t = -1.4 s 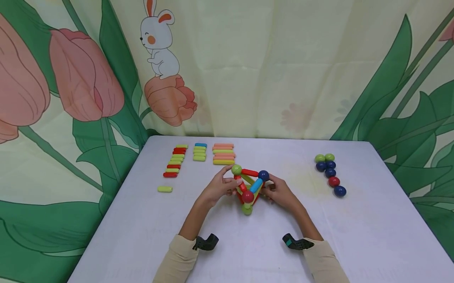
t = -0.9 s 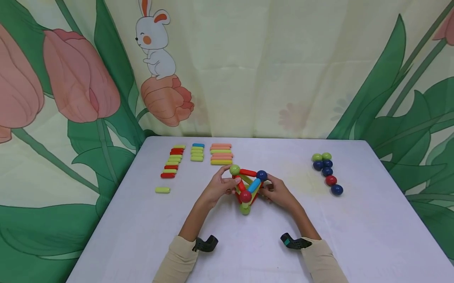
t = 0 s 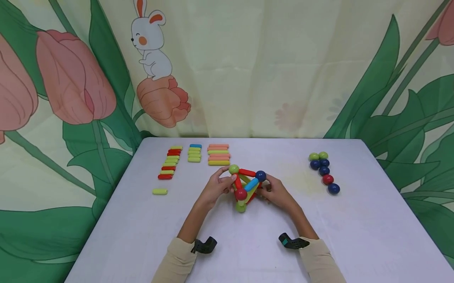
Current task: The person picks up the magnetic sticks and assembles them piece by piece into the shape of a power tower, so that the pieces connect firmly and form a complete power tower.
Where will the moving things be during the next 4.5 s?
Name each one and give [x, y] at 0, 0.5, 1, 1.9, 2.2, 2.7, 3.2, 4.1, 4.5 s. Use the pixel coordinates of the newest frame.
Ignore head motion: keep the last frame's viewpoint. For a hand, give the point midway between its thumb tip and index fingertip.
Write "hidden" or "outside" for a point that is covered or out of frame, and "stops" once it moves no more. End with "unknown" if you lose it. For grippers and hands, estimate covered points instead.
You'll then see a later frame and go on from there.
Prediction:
short lime-green magnetic stick: [194, 160] [194, 160] [194, 160] [194, 160] [200, 165] [233, 154] [240, 160] [248, 155] [250, 153]
short lime-green magnetic stick: [194, 156] [194, 156] [194, 156] [194, 156] [194, 156] [194, 156] [194, 156] [201, 160] [213, 151]
left hand: [237, 172] [233, 171] [227, 177] [198, 164] [200, 167] [237, 157] [238, 160] [201, 161] [216, 153]
right hand: [258, 184] [258, 185] [258, 186] [258, 194] [257, 194] [257, 193] [257, 193] [256, 185] [256, 183]

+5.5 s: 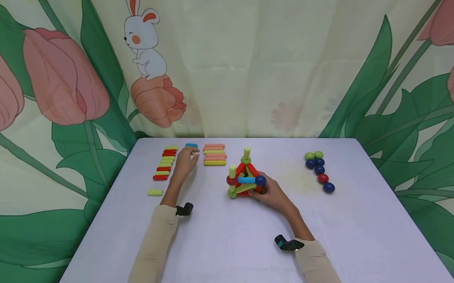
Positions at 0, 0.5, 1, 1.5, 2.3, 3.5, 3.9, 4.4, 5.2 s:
short lime-green magnetic stick: [192, 154] [192, 154] [201, 151] [254, 164] [262, 173] stops
dark blue magnetic ball: [328, 187] [328, 187] [328, 187] [328, 187] [328, 187] [328, 187] [330, 188] [325, 168] [258, 164]
left hand: [202, 153] [194, 156] [205, 153] [256, 162] [265, 177] [239, 174] [237, 179] [237, 174] [239, 174]
right hand: [252, 184] [252, 184] [252, 184] [253, 185] [258, 189] [328, 176] [331, 190] [324, 168] [260, 164]

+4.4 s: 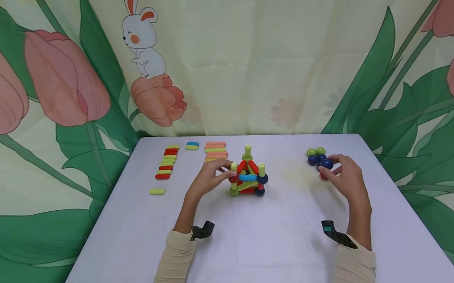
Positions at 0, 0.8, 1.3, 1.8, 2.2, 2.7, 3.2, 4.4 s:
dark blue magnetic ball: [326, 164] [259, 161] stops
red magnetic ball: [324, 176] [324, 176] [324, 176] [324, 176] [326, 172] [314, 160] [257, 141] [248, 142]
right hand: [326, 164] [261, 162] [256, 166] [275, 161] [326, 168] [315, 158] [261, 141] [297, 150]

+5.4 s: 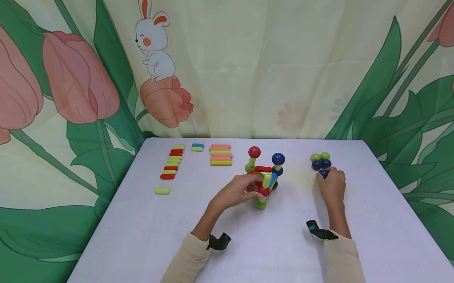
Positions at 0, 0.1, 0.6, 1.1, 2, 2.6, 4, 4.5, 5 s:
short lime-green magnetic stick: [267, 181] [267, 181] [273, 181] [273, 182] [273, 182] [273, 183] [250, 187] [250, 187] [253, 189]
short lime-green magnetic stick: [277, 167] [277, 167] [278, 166] [279, 164] [279, 162] [279, 162] [274, 178] stops
dark blue magnetic ball: [278, 159] [278, 159] [279, 158] [279, 157] [280, 153] [281, 154] [274, 168] stops
dark blue magnetic ball: [323, 174] [323, 171] [291, 161] [276, 169] [277, 170] [276, 170] [254, 176] [255, 177] [260, 180]
long yellow magnetic stick: [221, 163] [221, 163] [221, 163] [221, 163] [221, 163] [222, 165] [244, 169] [247, 171] [249, 172]
left hand: [266, 191] [267, 191] [272, 193] [272, 193] [229, 167] [220, 167] [245, 175] [250, 178] [252, 179]
right hand: [327, 172] [325, 168] [294, 161] [281, 168] [291, 164] [282, 169] [270, 187] stops

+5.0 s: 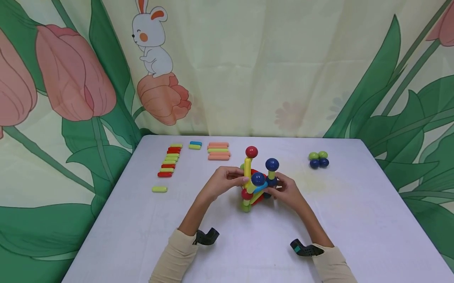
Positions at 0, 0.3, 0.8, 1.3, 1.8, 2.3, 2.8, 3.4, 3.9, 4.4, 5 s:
short lime-green magnetic stick: hidden hidden hidden hidden hidden hidden [240, 163] [242, 175] [242, 175] [242, 176] [237, 175]
short lime-green magnetic stick: [251, 188] [251, 187] [251, 188] [251, 188] [251, 188] [251, 188] [258, 186] [274, 181] [274, 181] [273, 182] [266, 189]
short lime-green magnetic stick: [272, 175] [271, 174] [271, 174] [271, 175] [271, 174] [270, 174] [270, 168] [264, 161] [263, 161] [263, 161] [263, 167]
dark blue magnetic ball: [272, 164] [272, 164] [271, 164] [272, 164] [272, 164] [271, 164] [270, 158] [266, 152] [264, 152] [265, 153] [264, 158]
red magnetic ball: [251, 152] [251, 151] [249, 154] [250, 153] [246, 151] [243, 152] [241, 153] [243, 166] [242, 167] [242, 167] [237, 166]
dark blue magnetic ball: [258, 178] [258, 179] [258, 179] [258, 179] [257, 179] [258, 180] [264, 176] [277, 169] [277, 169] [277, 169] [271, 177]
long yellow magnetic stick: [247, 171] [247, 173] [246, 173] [245, 173] [246, 174] [246, 173] [248, 173] [258, 179] [258, 179] [258, 180] [251, 182]
long pink magnetic stick: [219, 158] [219, 158] [219, 158] [219, 158] [219, 158] [219, 158] [219, 158] [219, 158] [222, 158] [224, 160] [236, 154]
left hand: [250, 177] [249, 158] [254, 155] [260, 155] [255, 154] [253, 154] [249, 169] [249, 180] [221, 159] [221, 164] [235, 159]
right hand: [268, 184] [268, 184] [268, 185] [268, 185] [268, 185] [268, 185] [271, 179] [277, 182] [274, 186] [269, 194] [265, 201]

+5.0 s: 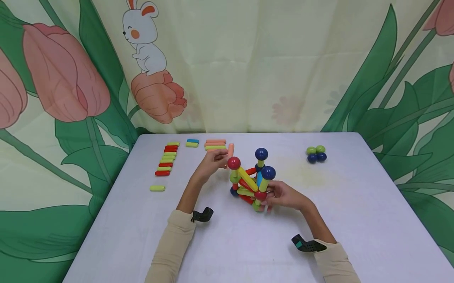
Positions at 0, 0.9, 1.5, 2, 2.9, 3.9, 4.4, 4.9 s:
short lime-green magnetic stick: [234, 172] [242, 174] [243, 175] [243, 175] [242, 174] [238, 184] stops
short lime-green magnetic stick: [264, 185] [274, 174] [275, 174] [275, 175] [274, 176] [269, 175] stops
short lime-green magnetic stick: [260, 163] [259, 156] [259, 156] [260, 157] [262, 156] [252, 159] stops
red magnetic ball: [234, 163] [242, 165] [243, 165] [242, 166] [242, 165] [239, 175] stops
dark blue magnetic ball: [268, 173] [276, 161] [277, 160] [277, 162] [276, 163] [270, 163] stops
long yellow magnetic stick: [248, 179] [258, 175] [259, 175] [258, 176] [257, 175] [256, 181] stops
long pink magnetic stick: [231, 152] [245, 152] [243, 155] [249, 160] [251, 159] [235, 153] [236, 154] [232, 153]
left hand: [232, 156] [246, 154] [244, 154] [249, 161] [250, 158] [231, 145] [231, 144] [235, 149]
right hand: [263, 197] [271, 188] [270, 188] [269, 189] [268, 190] stops

